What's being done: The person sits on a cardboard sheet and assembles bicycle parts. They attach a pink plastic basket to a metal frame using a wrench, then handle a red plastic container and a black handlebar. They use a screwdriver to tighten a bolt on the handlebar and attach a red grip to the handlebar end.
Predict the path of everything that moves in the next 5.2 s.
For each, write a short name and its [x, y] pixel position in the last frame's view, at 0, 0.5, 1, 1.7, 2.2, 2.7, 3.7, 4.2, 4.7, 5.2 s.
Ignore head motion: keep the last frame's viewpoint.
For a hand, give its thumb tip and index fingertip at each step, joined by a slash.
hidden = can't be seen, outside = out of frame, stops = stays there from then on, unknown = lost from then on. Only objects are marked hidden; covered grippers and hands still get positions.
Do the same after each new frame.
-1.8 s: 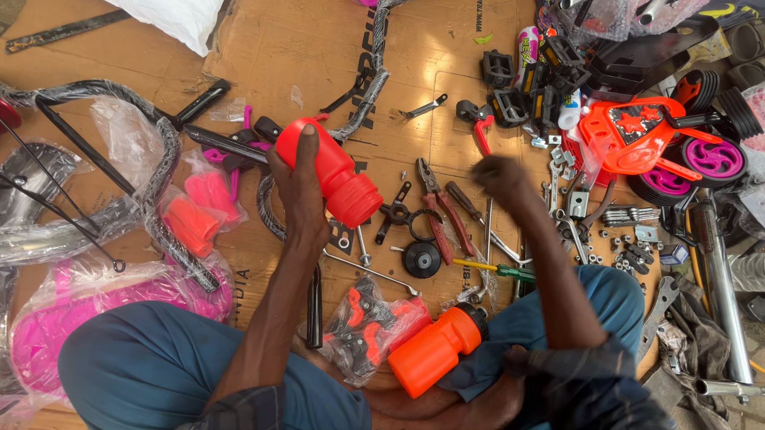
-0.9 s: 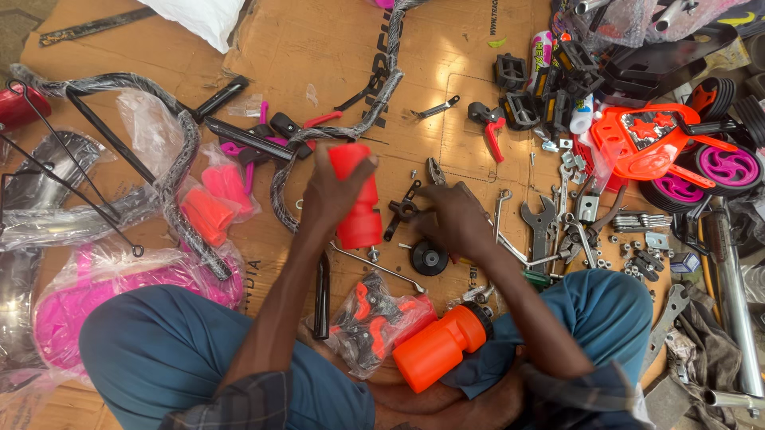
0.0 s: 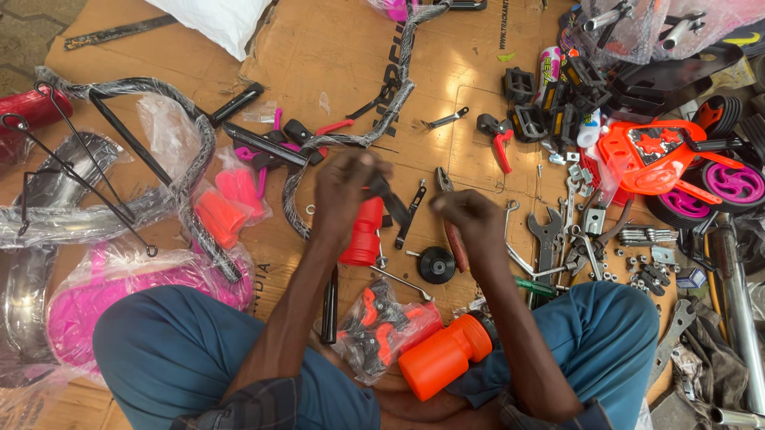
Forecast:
red plastic bottle: [362, 229] [362, 229] [375, 200] [375, 176] [386, 175] [389, 173] [568, 3] outside outside outside
black bottle cap: [435, 264] [435, 264] [435, 264] [422, 205] [430, 209] [426, 211] [595, 13] [578, 16] [561, 20] [561, 20]
black ring clamp: [382, 191] [405, 201] [454, 185] stops
left hand: [370, 155]/[377, 161] [396, 172]/[396, 172] [397, 178]/[348, 144] [371, 153]/[345, 155] [385, 157]/[354, 154] [386, 157]/[357, 149] [375, 162]/[364, 156] [376, 156]/[374, 164] [342, 129]/[351, 146] [246, 149]/[235, 159]
right hand: [440, 205]/[440, 203] [409, 222]/[405, 206] [446, 228]/[447, 203] [418, 227]/[427, 183] [450, 198]/[433, 206] [409, 234]/[439, 197] [581, 39]/[600, 1] [571, 31]/outside [459, 152]/[457, 142] [430, 209]/[427, 194]

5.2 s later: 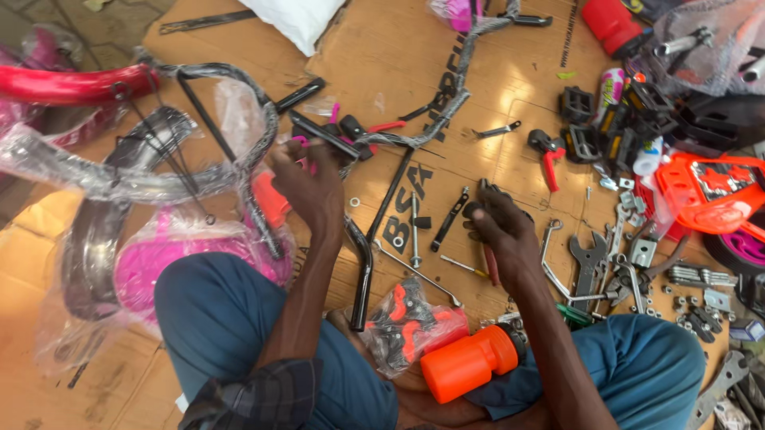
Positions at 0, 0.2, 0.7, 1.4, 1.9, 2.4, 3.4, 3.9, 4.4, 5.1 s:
black plastic-wrapped handlebar: [357, 153] [359, 148] [428, 138] [439, 148] [438, 157] [446, 152] [449, 130] stops
large black flat wrench: [587, 272] [587, 272] [587, 272] [587, 272] [587, 272] [587, 272] [591, 256] [661, 239] [614, 153] [552, 130]
left hand: [314, 139]/[301, 147] [362, 151]/[330, 153] [451, 165]/[446, 142] [447, 186]/[453, 153] [489, 184]/[473, 118] [486, 137]/[477, 115] [489, 105]/[488, 93] [484, 115]/[484, 96] [487, 121]/[487, 102] [490, 135]/[483, 111]
right hand: [476, 215]/[475, 200] [473, 223]/[464, 209] [522, 193]/[506, 174] [472, 151]/[483, 123] [458, 158]/[487, 151] [482, 236]/[484, 228] [584, 265]/[599, 266] [664, 231]/[677, 230] [598, 170]/[606, 167] [552, 152]/[555, 132]

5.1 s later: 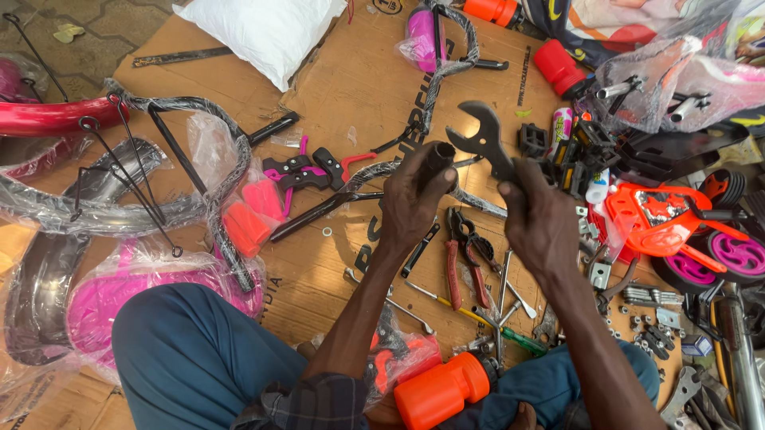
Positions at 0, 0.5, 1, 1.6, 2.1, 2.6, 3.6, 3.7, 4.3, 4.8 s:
black plastic-wrapped handlebar: [416, 170] [414, 171] [412, 165] [413, 164] [414, 160] [403, 149] [410, 149] [419, 158] [449, 182] [482, 201]
large black flat wrench: [504, 167] [507, 161] [471, 167] [482, 161] [474, 167] [460, 307] [471, 319] stops
long silver bolt: [386, 271] [386, 271] [386, 271] [386, 271] [386, 271] [386, 271] [480, 238] [476, 211] [461, 169] [491, 185]
left hand: [452, 171]/[445, 149] [448, 176]/[439, 154] [442, 186]/[423, 131] [429, 196]/[411, 139] [421, 191]/[410, 141] [426, 156]/[409, 131] [376, 96]/[385, 116] [389, 106]/[395, 124] [421, 138]/[428, 152] [468, 145]/[473, 170]
right hand: [507, 186]/[509, 168] [512, 180]/[516, 164] [486, 180]/[480, 159] [486, 173]/[483, 156] [483, 191]/[477, 173] [451, 317]/[450, 317] [451, 260]/[444, 258] [471, 247]/[464, 235] [446, 180]/[470, 137] [471, 191]/[487, 168]

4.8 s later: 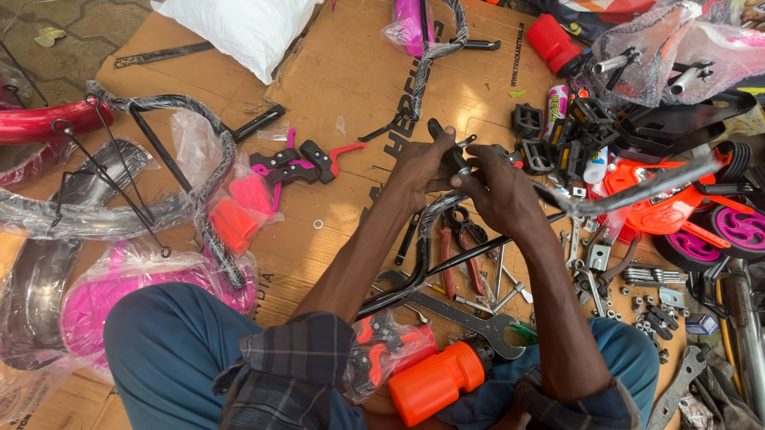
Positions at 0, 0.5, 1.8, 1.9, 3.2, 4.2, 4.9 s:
black plastic-wrapped handlebar: [466, 189] [459, 195] [427, 236] [429, 234] [405, 217] stops
long silver bolt: [461, 171] [461, 179] [430, 231] [430, 228] [399, 214] stops
left hand: [449, 131]/[457, 157] [435, 136]/[444, 163] [371, 141]/[381, 140] [373, 140]/[384, 138] [356, 152]/[365, 148] stops
right hand: [452, 179]/[468, 154] [460, 194]/[455, 161] [426, 239]/[426, 201] [423, 238]/[425, 200] [405, 215]/[400, 230] [385, 222]/[394, 229] [388, 219]/[394, 230]

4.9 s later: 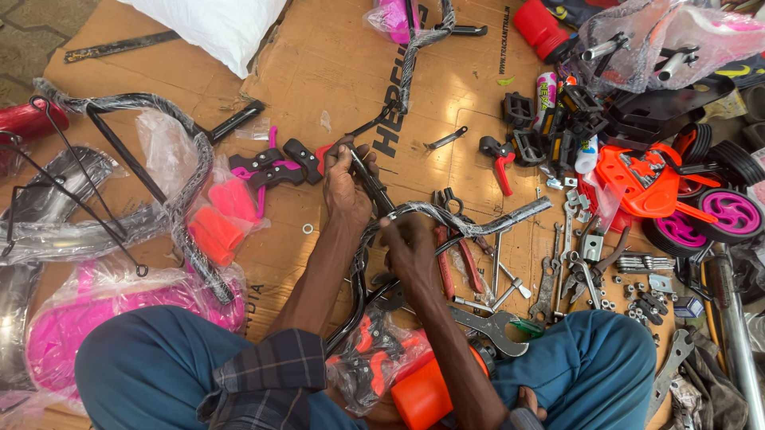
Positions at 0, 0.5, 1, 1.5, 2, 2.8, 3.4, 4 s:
black plastic-wrapped handlebar: [388, 215] [387, 216] [389, 217] [403, 208] [421, 197] [367, 157] [373, 163] [373, 160]
long silver bolt: [387, 217] [387, 218] [387, 219] [395, 207] [395, 208] [364, 187] [344, 174] [343, 175]
left hand: [340, 148]/[347, 141] [340, 148]/[346, 140] [340, 149]/[347, 142] [330, 160]/[332, 162] [337, 189]/[312, 185] [442, 131]/[438, 116] [465, 79]/[448, 108] [464, 82]/[430, 105]
right hand: [379, 222]/[384, 232] [380, 223]/[386, 233] [375, 229]/[383, 235] [398, 297]/[458, 264] [497, 252]/[483, 235] [382, 248]/[376, 244] [292, 188]/[307, 159] [362, 277]/[353, 257]

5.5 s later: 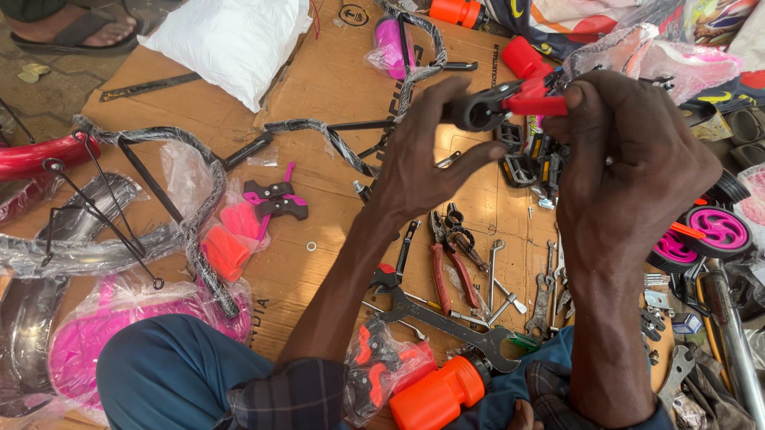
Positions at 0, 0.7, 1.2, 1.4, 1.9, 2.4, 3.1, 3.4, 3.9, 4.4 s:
large black flat wrench: [448, 326] [448, 326] [441, 323] [436, 321] [490, 288] [517, 179] [565, 185] [467, 184] [514, 170] [610, 252]
red and black brake lever: [516, 104] [516, 112] [517, 107] [518, 106] [517, 105] [526, 117] [523, 106] [530, 104] [545, 106] [528, 109]
left hand: [494, 154]/[464, 90] [496, 140]/[494, 91] [492, 143]/[488, 78] [493, 144]/[488, 80] [491, 142]/[488, 77] [488, 146]/[488, 83] [487, 138]/[488, 77] [471, 126]/[477, 90] [490, 143]/[481, 78] [498, 148]/[491, 88]
right hand: [586, 92]/[580, 99] [517, 229]/[501, 210] [461, 342]/[456, 318] [445, 340]/[454, 324] [484, 301]/[479, 293] [525, 216]/[548, 180] [532, 230]/[567, 199] [471, 229]/[484, 204] [504, 200]/[525, 175] [526, 218]/[536, 212]

